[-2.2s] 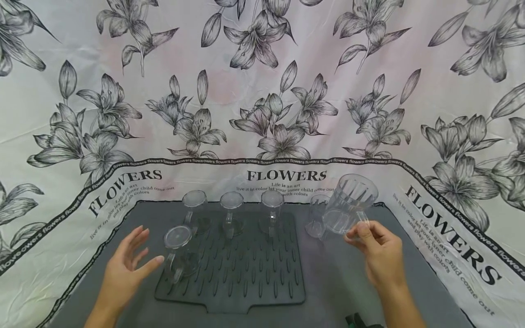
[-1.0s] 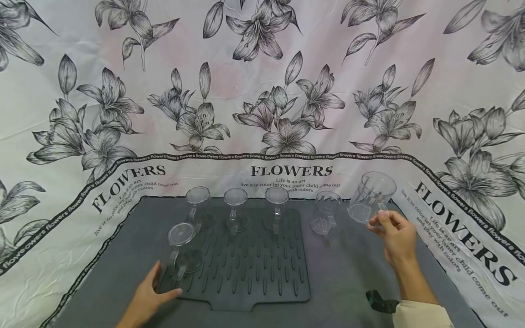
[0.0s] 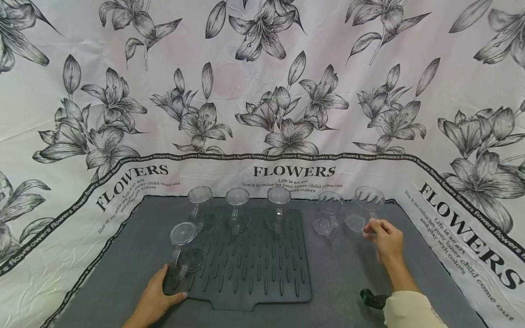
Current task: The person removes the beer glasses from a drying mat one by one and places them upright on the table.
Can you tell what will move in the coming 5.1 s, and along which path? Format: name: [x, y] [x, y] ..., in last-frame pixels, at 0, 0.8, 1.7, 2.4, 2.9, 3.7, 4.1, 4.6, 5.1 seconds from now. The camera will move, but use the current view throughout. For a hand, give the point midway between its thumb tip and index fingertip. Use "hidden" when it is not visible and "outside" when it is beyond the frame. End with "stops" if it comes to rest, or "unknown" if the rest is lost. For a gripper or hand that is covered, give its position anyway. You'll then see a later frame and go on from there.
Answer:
clear beer glass with handle: [363, 210] [359, 218] stops
right hand: [372, 223] [369, 230] [382, 227] [367, 222] [344, 220] [295, 219] [267, 228] [235, 235] [209, 245]

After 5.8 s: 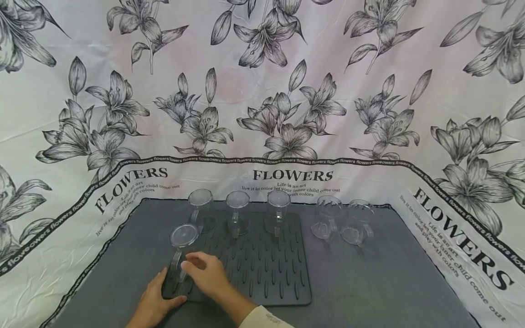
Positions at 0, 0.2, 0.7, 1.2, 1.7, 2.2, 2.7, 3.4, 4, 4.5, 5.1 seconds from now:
clear beer glass with handle: [187, 250] [187, 250] [187, 250] [187, 250] [188, 249] [187, 249] [193, 248] [209, 244] [230, 238] [251, 237] [277, 232]
right hand: [189, 258] [187, 261] [180, 264] [173, 267] [178, 267] [183, 267] [191, 268] [209, 268] [232, 264] [251, 265] [277, 257]

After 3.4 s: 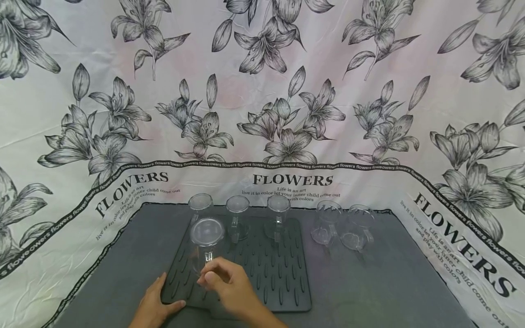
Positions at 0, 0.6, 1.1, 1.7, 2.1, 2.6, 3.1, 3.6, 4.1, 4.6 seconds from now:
clear beer glass with handle: [208, 248] [229, 242] [250, 241] [276, 236] [286, 232] [290, 228] [295, 230] [298, 235] [295, 235] [291, 235]
right hand: [208, 272] [231, 269] [250, 270] [276, 262] [289, 255] [298, 249] [298, 254] [294, 257] [290, 260] [287, 263]

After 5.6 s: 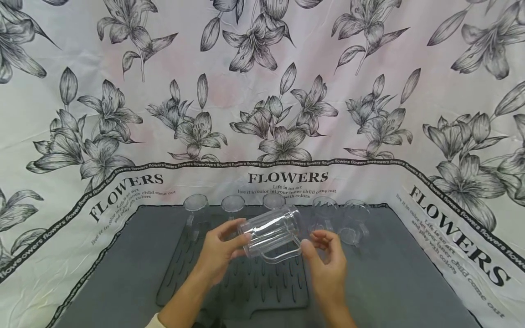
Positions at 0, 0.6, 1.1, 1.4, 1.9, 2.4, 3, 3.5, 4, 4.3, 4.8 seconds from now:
clear beer glass with handle: [273, 231] [272, 229] [270, 233] [273, 233] [296, 227] [330, 212] [364, 200] [383, 196] [392, 194] [397, 194] [399, 202]
left hand: [253, 227] [256, 234] [260, 242] [257, 244] [233, 243] [202, 245] [179, 255] [177, 268] [180, 285] stops
right hand: [309, 236] [300, 237] [294, 241] [294, 247] [313, 246] [344, 232] [377, 219] [395, 212] [405, 208] [410, 208] [408, 211]

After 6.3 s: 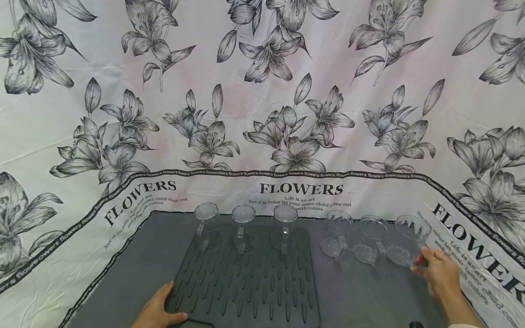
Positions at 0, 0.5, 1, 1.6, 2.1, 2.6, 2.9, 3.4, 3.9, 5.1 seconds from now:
right hand: [421, 249] [419, 254] [419, 253] [439, 247] [449, 231] [434, 221] [421, 220] [401, 217] [379, 218] [316, 220]

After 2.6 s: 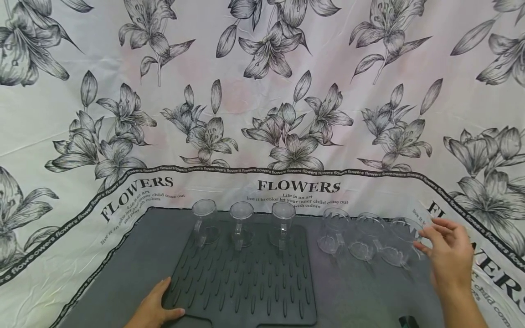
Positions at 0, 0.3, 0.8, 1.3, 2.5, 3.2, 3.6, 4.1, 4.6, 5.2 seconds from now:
right hand: [430, 219] [418, 218] [398, 215] [377, 216] [315, 218] [299, 221] [296, 224] [292, 227] [286, 230] [281, 231]

